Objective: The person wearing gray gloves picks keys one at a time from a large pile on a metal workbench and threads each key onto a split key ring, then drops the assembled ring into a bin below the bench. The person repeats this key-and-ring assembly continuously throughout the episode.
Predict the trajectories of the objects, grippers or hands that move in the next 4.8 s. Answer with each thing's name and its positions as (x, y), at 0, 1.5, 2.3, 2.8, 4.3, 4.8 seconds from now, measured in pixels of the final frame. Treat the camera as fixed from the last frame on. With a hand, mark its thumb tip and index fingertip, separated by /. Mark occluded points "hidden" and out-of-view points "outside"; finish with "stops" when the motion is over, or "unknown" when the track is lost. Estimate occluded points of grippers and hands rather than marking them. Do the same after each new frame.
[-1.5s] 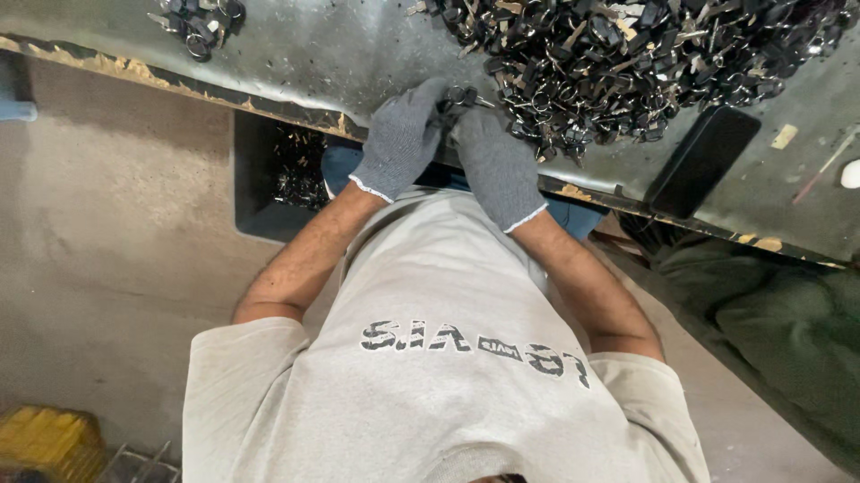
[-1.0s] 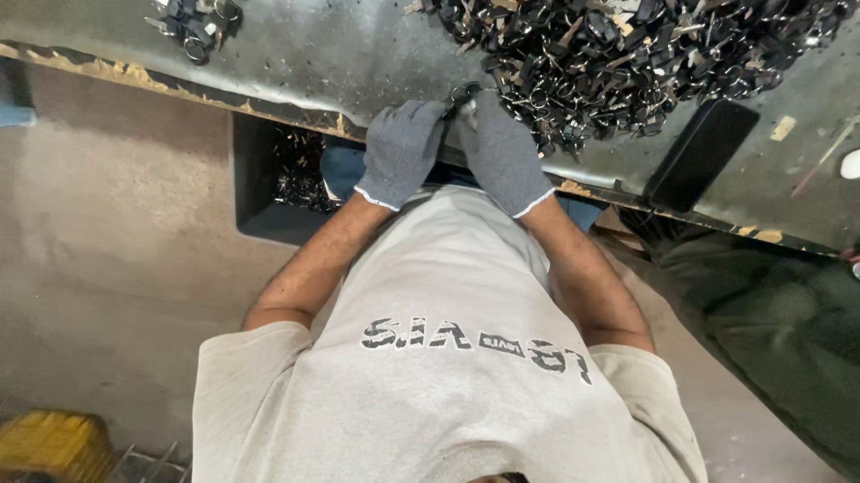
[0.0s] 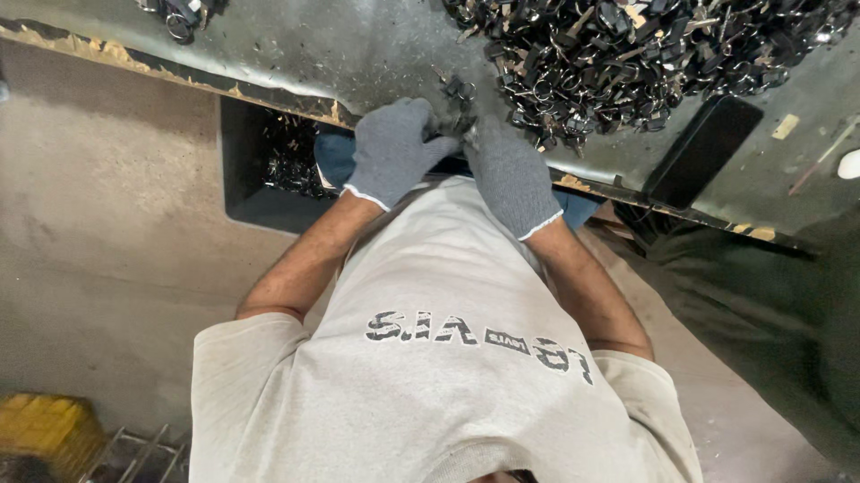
black-headed keys on a ring: (457, 94) (399, 66) hidden hidden hidden hidden
left hand: (453, 128)/(430, 122) (418, 80)/(413, 55) (434, 98)/(433, 71) (433, 101)/(434, 84) unknown
right hand: (467, 154)/(485, 122) (459, 126)/(475, 96) (450, 128)/(467, 97) (450, 121)/(464, 104) (460, 122)/(456, 125) (457, 111)/(461, 98)

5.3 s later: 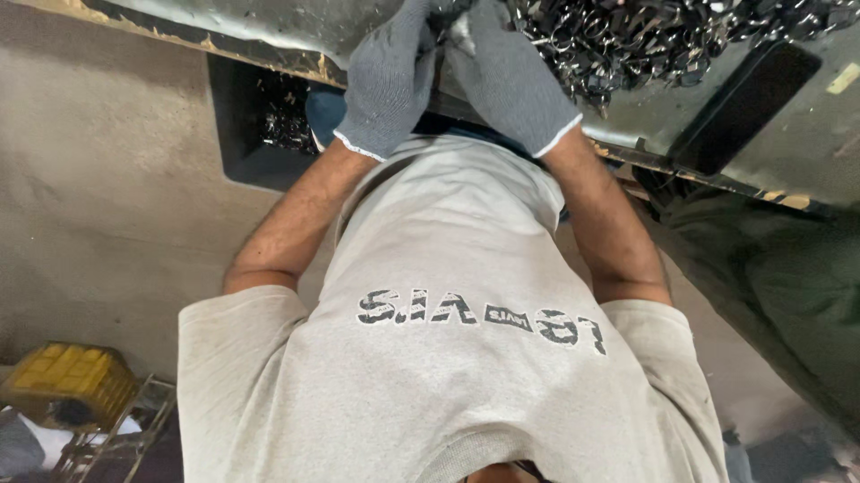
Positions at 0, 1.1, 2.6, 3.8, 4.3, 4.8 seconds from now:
black-headed keys on a ring: (445, 11) (464, 29) (454, 32) (461, 27) (447, 18) hidden
left hand: (433, 51)/outside (437, 62)/(438, 43) (453, 84)/(444, 75) (439, 54)/(442, 33) (437, 31)/(427, 11) (460, 155)/(496, 116)
right hand: (446, 55)/(467, 18) (468, 71)/(492, 25) (468, 72)/(486, 27) (463, 60)/outside (463, 65)/(486, 16) (452, 68)/(474, 22)

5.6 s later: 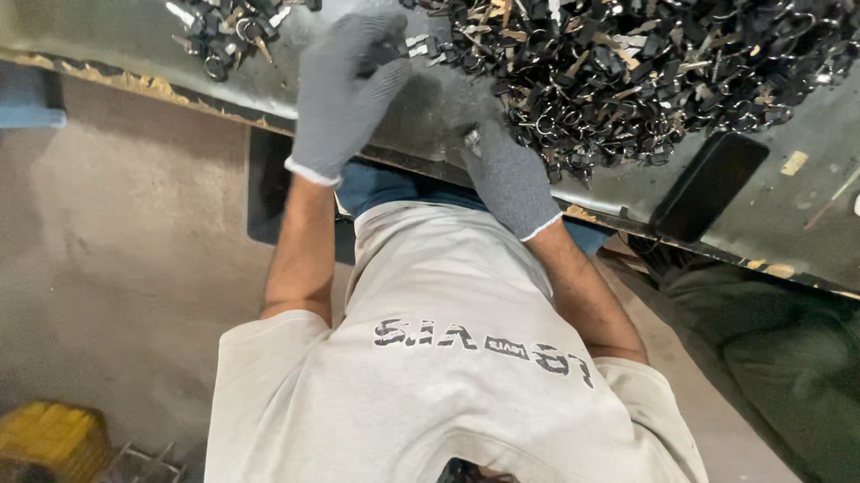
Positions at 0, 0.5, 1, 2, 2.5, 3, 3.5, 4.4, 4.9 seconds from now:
black-headed keys on a ring: (382, 54) (476, 116) (477, 101) hidden hidden hidden hidden hidden hidden
black-headed keys on a ring: (427, 47) (427, 47) (427, 47) (427, 47) (427, 47) (427, 47) (442, 65) (465, 93) hidden
left hand: (387, 63)/(385, 14) (462, 127)/(469, 99) (445, 129)/(449, 113) (447, 120)/(463, 91) (451, 128)/(449, 111) (449, 129)/(453, 115) (439, 57)/(448, 27) (448, 127)/(448, 116) (444, 115)/(435, 70)
right hand: (464, 152)/(481, 127) (477, 144)/(499, 115) (473, 136)/(493, 108) (464, 164)/(487, 120) (463, 150)/(480, 131) (472, 139)/(492, 98) (458, 148)/(483, 107) (464, 140)/(481, 121) (463, 159)/(483, 130)

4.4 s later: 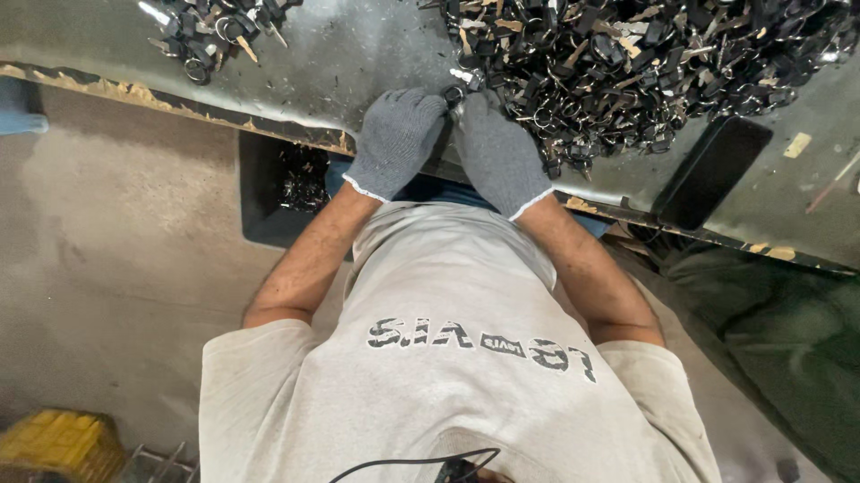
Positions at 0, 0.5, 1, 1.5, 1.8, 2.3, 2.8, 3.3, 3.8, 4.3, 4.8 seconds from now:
black-headed keys on a ring: hidden hidden (432, 94) (443, 98) (450, 104) (455, 101) (455, 103) (454, 101) (456, 113) (452, 108) hidden
left hand: (442, 118)/(441, 107) (438, 106)/(426, 59) (441, 121)/(428, 75) (434, 123)/(438, 102) (436, 124)/(428, 84) (437, 125)/(441, 108) (432, 133)/(445, 101) (432, 129)/(433, 117) (428, 144)/(444, 115) (427, 133)/(437, 109) (471, 82)/(487, 53)
right hand: (458, 131)/(476, 109) (459, 150)/(477, 119) (457, 144)/(473, 120) (459, 135)/(479, 100) (464, 136)/(479, 110) (460, 135)/(475, 111) (456, 133)/(470, 127) (457, 140)/(472, 114) (454, 142)/(465, 143) (449, 137)/(466, 125) (455, 160)/(472, 136)

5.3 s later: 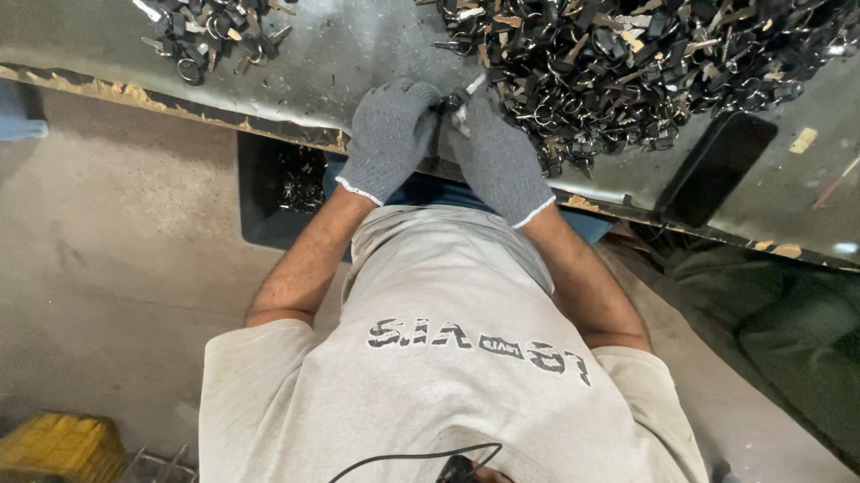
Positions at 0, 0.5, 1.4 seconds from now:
right hand: (453, 134)/(476, 93) (462, 125)/(478, 84) (462, 118)/(478, 90)

